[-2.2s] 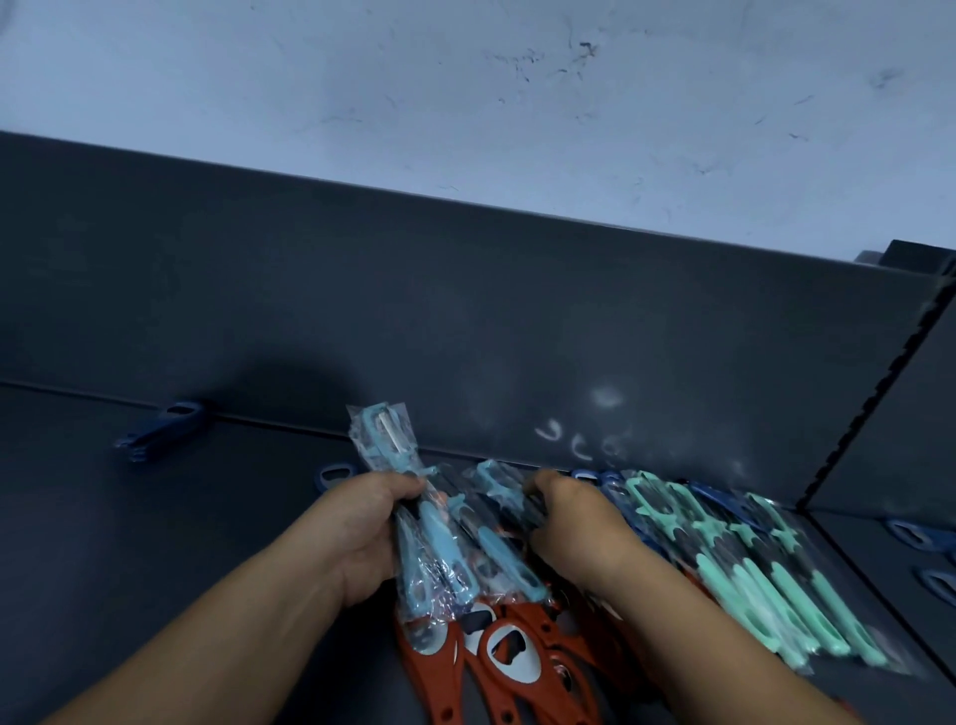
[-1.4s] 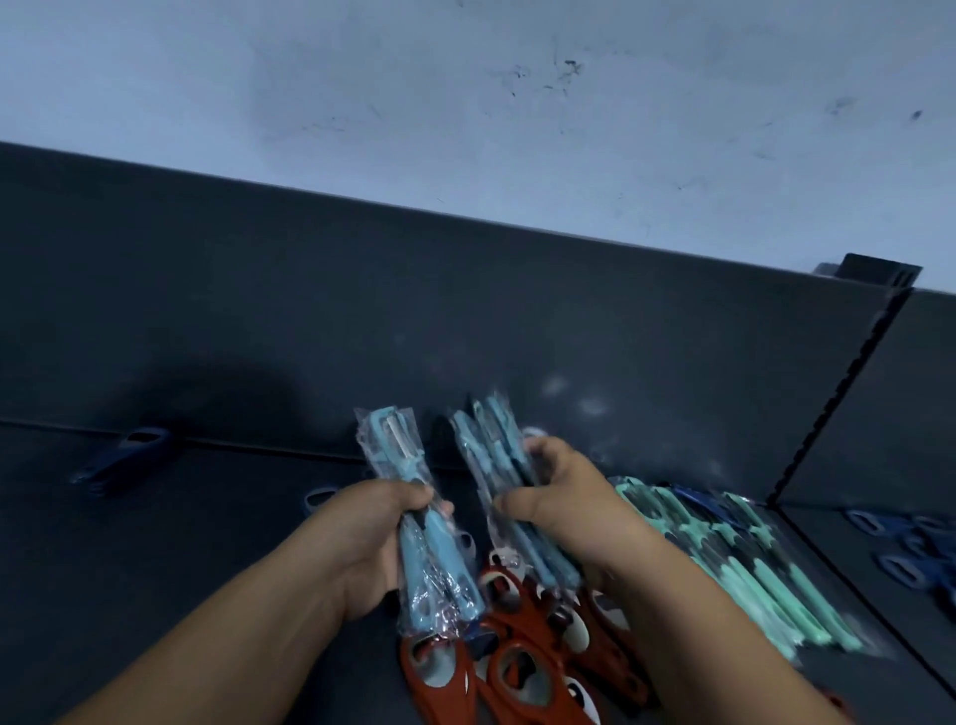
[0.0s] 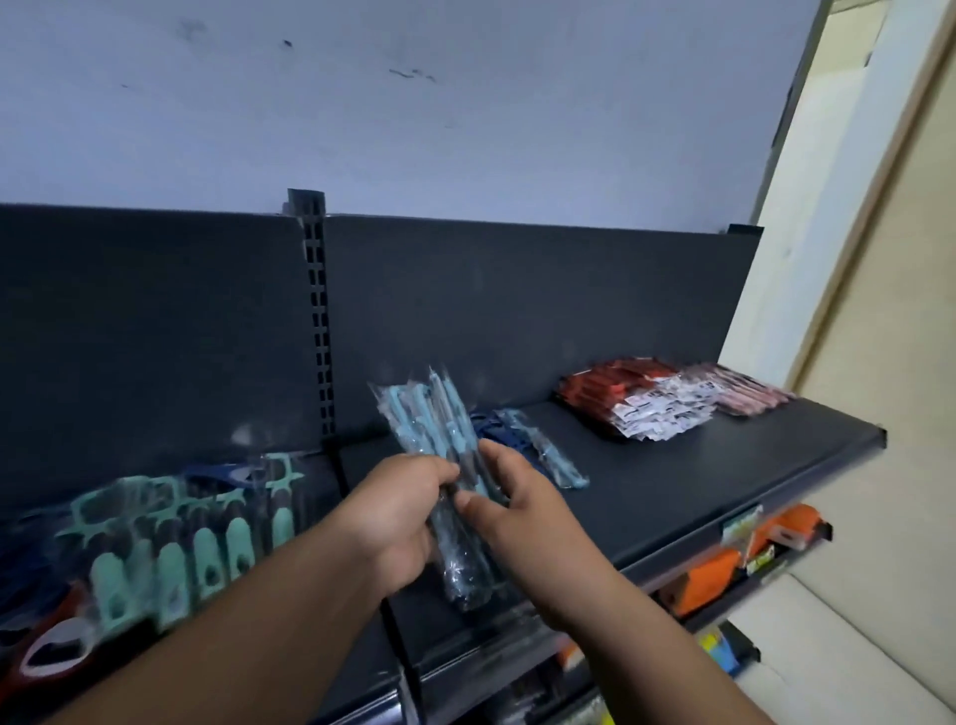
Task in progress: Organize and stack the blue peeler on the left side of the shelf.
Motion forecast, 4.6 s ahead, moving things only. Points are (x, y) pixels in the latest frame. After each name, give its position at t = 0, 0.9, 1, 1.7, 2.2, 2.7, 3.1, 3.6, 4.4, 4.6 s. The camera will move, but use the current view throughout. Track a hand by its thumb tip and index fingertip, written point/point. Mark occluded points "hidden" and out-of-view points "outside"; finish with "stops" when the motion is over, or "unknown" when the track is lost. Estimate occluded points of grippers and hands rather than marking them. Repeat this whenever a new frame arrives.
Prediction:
bunch of light blue peelers in plastic wrap: (445, 478) (616, 401) (613, 399) (574, 406) (554, 411) (545, 413) (555, 416) stops
left hand: (447, 477)/(480, 466) (562, 398)/(575, 405) (572, 407)/(588, 409) (514, 435)/(495, 411) (495, 442)/(468, 423) (487, 449)/(455, 428) (553, 450)/(519, 418) (554, 473)/(524, 419) (555, 474)/(522, 435) (553, 474)/(520, 428)
right hand: (452, 494)/(448, 445) (591, 435)/(587, 392) (587, 436)/(583, 393) (544, 447)/(538, 418) (530, 449)/(524, 421) (526, 449)/(521, 412) (542, 438)/(537, 412) (570, 444)/(536, 420) (543, 440)/(531, 413) (541, 437)/(527, 415)

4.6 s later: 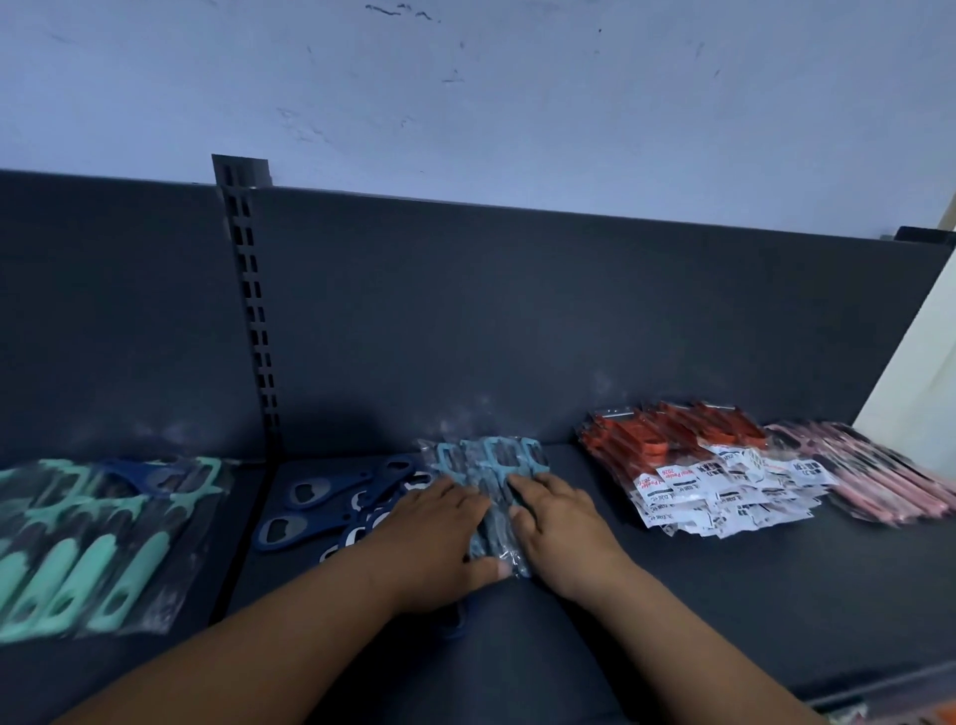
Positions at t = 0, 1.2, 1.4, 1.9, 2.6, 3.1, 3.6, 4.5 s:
stack of dark blue bottle openers: hidden hidden hidden (311, 499) (307, 524) (411, 526) (475, 540) (518, 561)
left hand: (509, 564)/(492, 483) (317, 548)/(330, 488) (316, 543)/(325, 477) (282, 499)/(291, 511) (299, 481)/(307, 488) (343, 528)/(322, 532) (376, 562)/(336, 569) (407, 624)/(392, 596)
right hand: (513, 503)/(509, 466) (388, 537)/(380, 506) (372, 512)/(370, 468) (361, 508)/(358, 478) (310, 549)/(301, 493) (410, 537)/(404, 510) (469, 527)/(461, 503) (496, 537)/(496, 505)

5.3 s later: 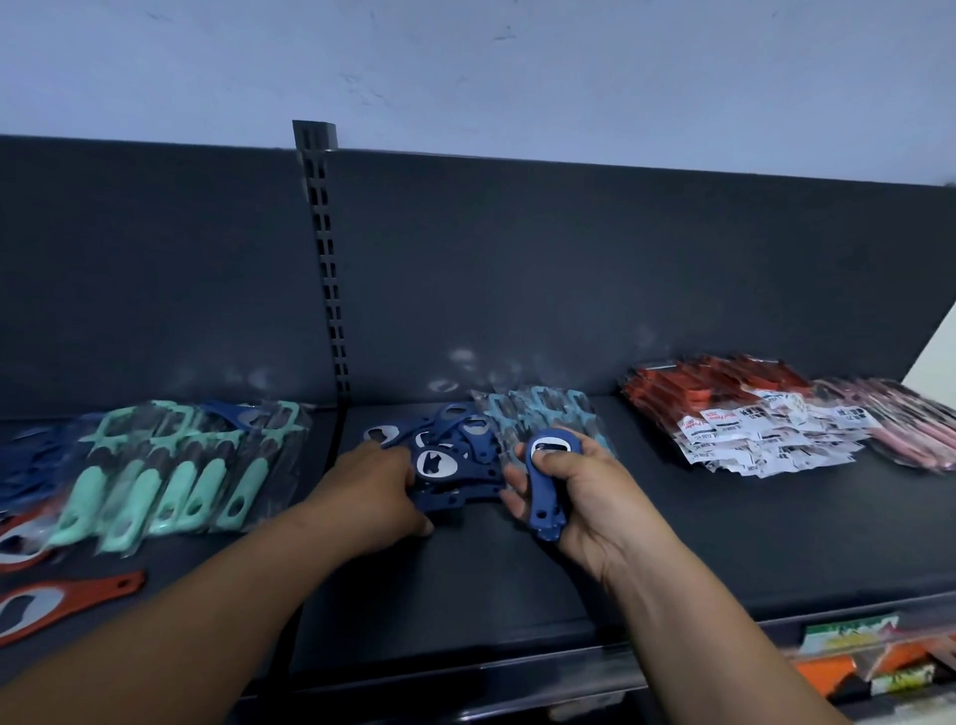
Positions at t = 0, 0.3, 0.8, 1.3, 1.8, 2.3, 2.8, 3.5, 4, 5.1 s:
stack of dark blue bottle openers: (548, 481) (542, 481) (513, 503) (541, 490) (544, 485) (432, 498) (101, 540) outside outside outside
left hand: (437, 526)/(414, 486) (431, 529)/(415, 494) (515, 510)/(537, 452) (458, 482)/(433, 453) (424, 419)/(445, 416) (424, 430)/(411, 428) (82, 537)/(145, 505) outside outside outside
right hand: (527, 458)/(529, 427) (521, 465)/(523, 427) (524, 415)/(466, 448) (517, 468)/(512, 438) (521, 464)/(520, 429) (393, 475)/(394, 429) (72, 506)/(70, 470) outside outside outside

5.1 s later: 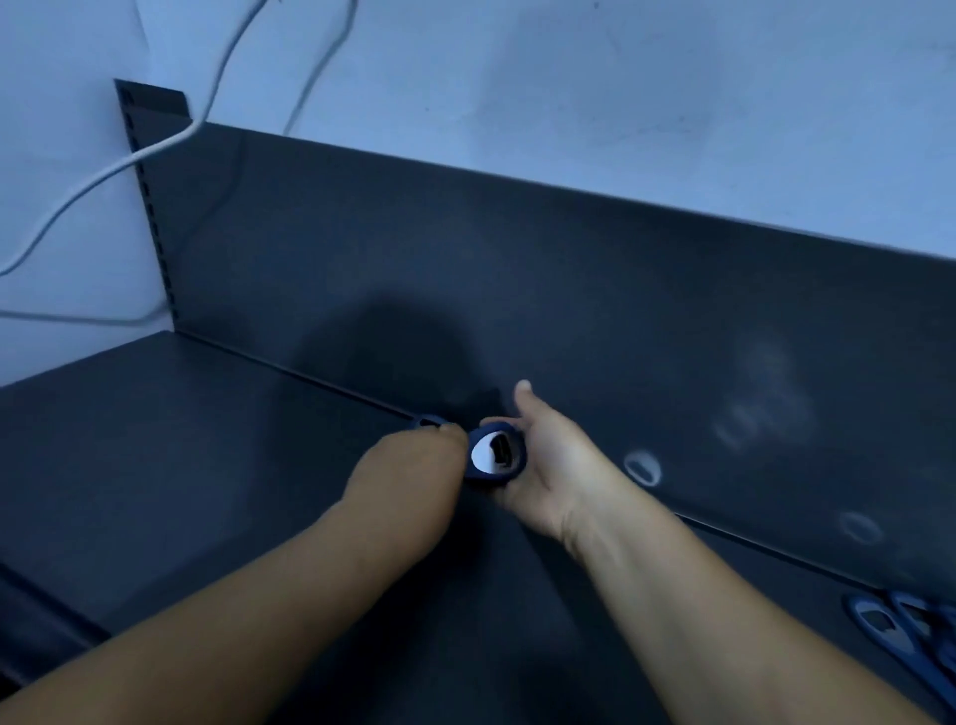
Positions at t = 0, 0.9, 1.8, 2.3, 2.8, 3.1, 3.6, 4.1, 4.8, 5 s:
stack of dark blue bottle openers: (487, 454) (420, 443) stops
stack of dark blue bottle openers: (601, 555) (601, 555) (601, 555) (601, 555) (601, 555) (601, 555) (601, 550) (601, 544) (580, 504) (585, 500)
left hand: (432, 464)/(446, 435) (375, 439)/(356, 422) (391, 409)/(365, 432) (393, 421)/(369, 433) (475, 401)/(459, 351) (589, 498)/(592, 444) (701, 619)/(694, 561) (621, 571)/(586, 514) (579, 516)/(578, 501) (582, 521)/(587, 506)
right hand: (512, 382)/(472, 424) (518, 399)/(493, 433) (507, 418)/(500, 434) (496, 444)/(501, 431) (512, 474)/(524, 424) (621, 523)/(633, 477) (738, 702)/(740, 623) (749, 673)/(729, 592) (647, 551)/(664, 527) (633, 561)/(666, 516)

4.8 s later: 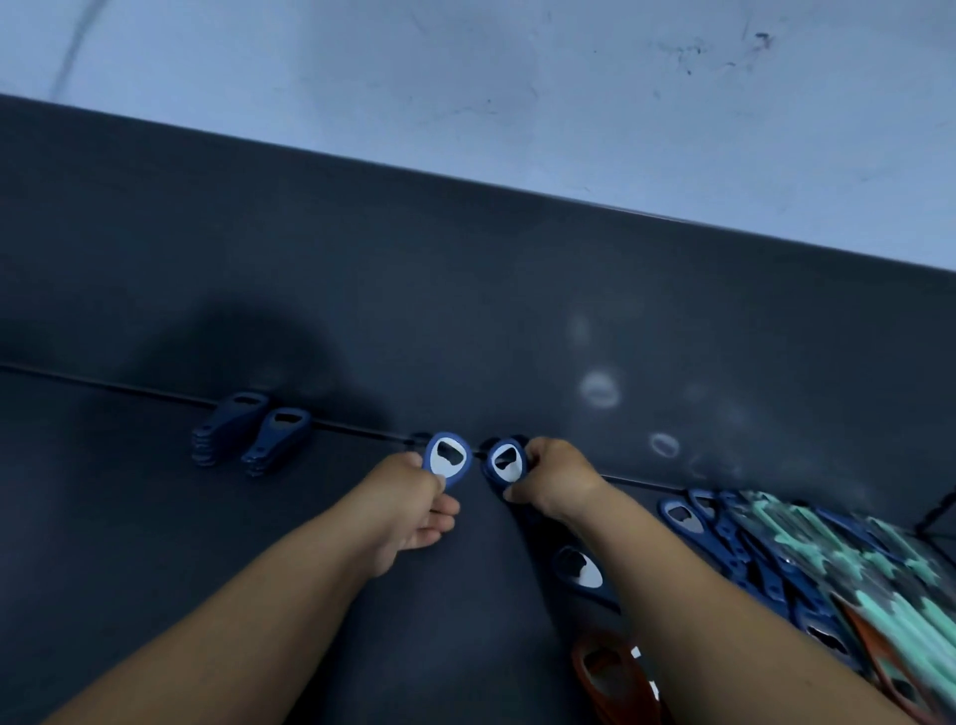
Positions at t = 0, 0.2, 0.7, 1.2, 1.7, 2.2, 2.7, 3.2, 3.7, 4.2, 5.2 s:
stack of dark blue bottle openers: (442, 468) (446, 463) (517, 473) (542, 492) (534, 495) (564, 500) (572, 505) (579, 506) (583, 505) (565, 503) (573, 492)
left hand: (439, 478)/(441, 467) (442, 483)/(449, 469) (520, 451)/(537, 471) (562, 500)/(566, 487) (547, 508)/(557, 500) (575, 470)/(591, 499) (583, 502)/(591, 504) (589, 503)/(598, 502) (606, 484)/(614, 511) (586, 526)/(586, 509) (605, 526)/(580, 491)
right hand: (506, 498)/(517, 474) (495, 510)/(523, 465) (494, 497)/(503, 459) (539, 540)/(548, 480) (606, 594)/(596, 550) (561, 494)/(579, 487) (685, 515)/(708, 498) (678, 535)/(685, 548) (603, 486)/(603, 492) (673, 509)/(670, 488) (545, 460)/(541, 455)

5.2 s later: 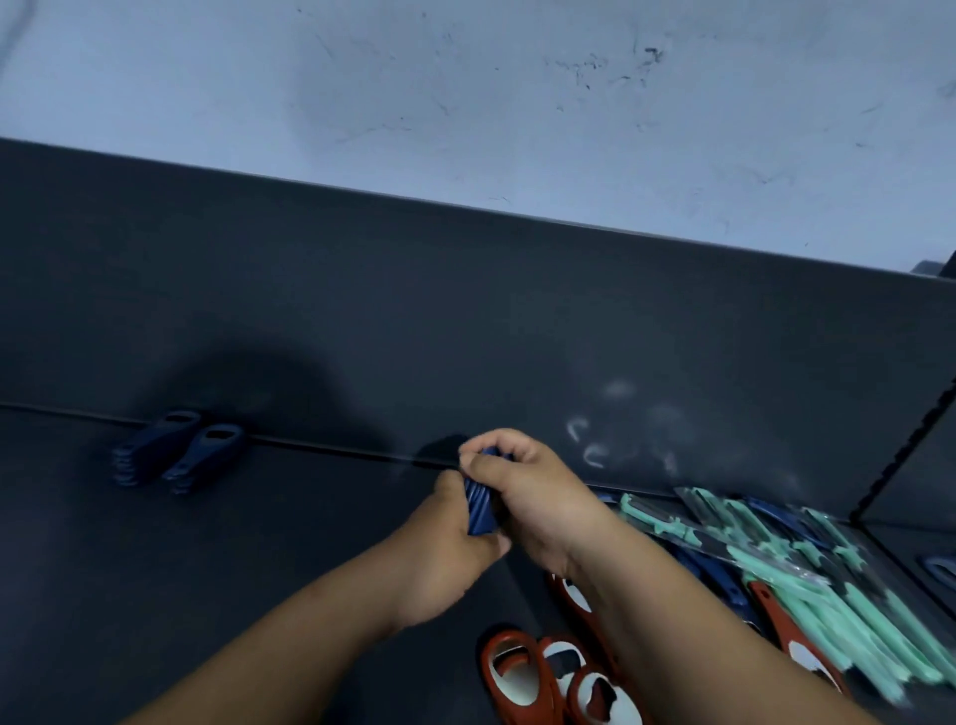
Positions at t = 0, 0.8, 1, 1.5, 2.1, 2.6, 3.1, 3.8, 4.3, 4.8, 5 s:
stack of dark blue bottle openers: (481, 493) (369, 475) (337, 478) (288, 437) (325, 451) (319, 449) (297, 461) (305, 459) (311, 454) (325, 445) (324, 446)
left hand: (514, 526)/(494, 493) (339, 501)/(343, 456) (293, 533)/(291, 511) (265, 491)/(245, 466) (300, 483)/(283, 459) (320, 462)/(298, 461) (281, 456)/(231, 421) (304, 484)/(272, 485) (330, 477)/(303, 465) (311, 455)/(303, 420) (317, 465)/(305, 423)
right hand: (458, 463)/(453, 458) (363, 436)/(367, 441) (321, 435)/(321, 455) (355, 398)/(372, 433) (340, 468)/(352, 442) (342, 456)/(339, 439) (351, 441)/(339, 428) (334, 482)/(334, 474) (356, 483)/(353, 456) (342, 497)/(351, 433) (326, 499)/(350, 432)

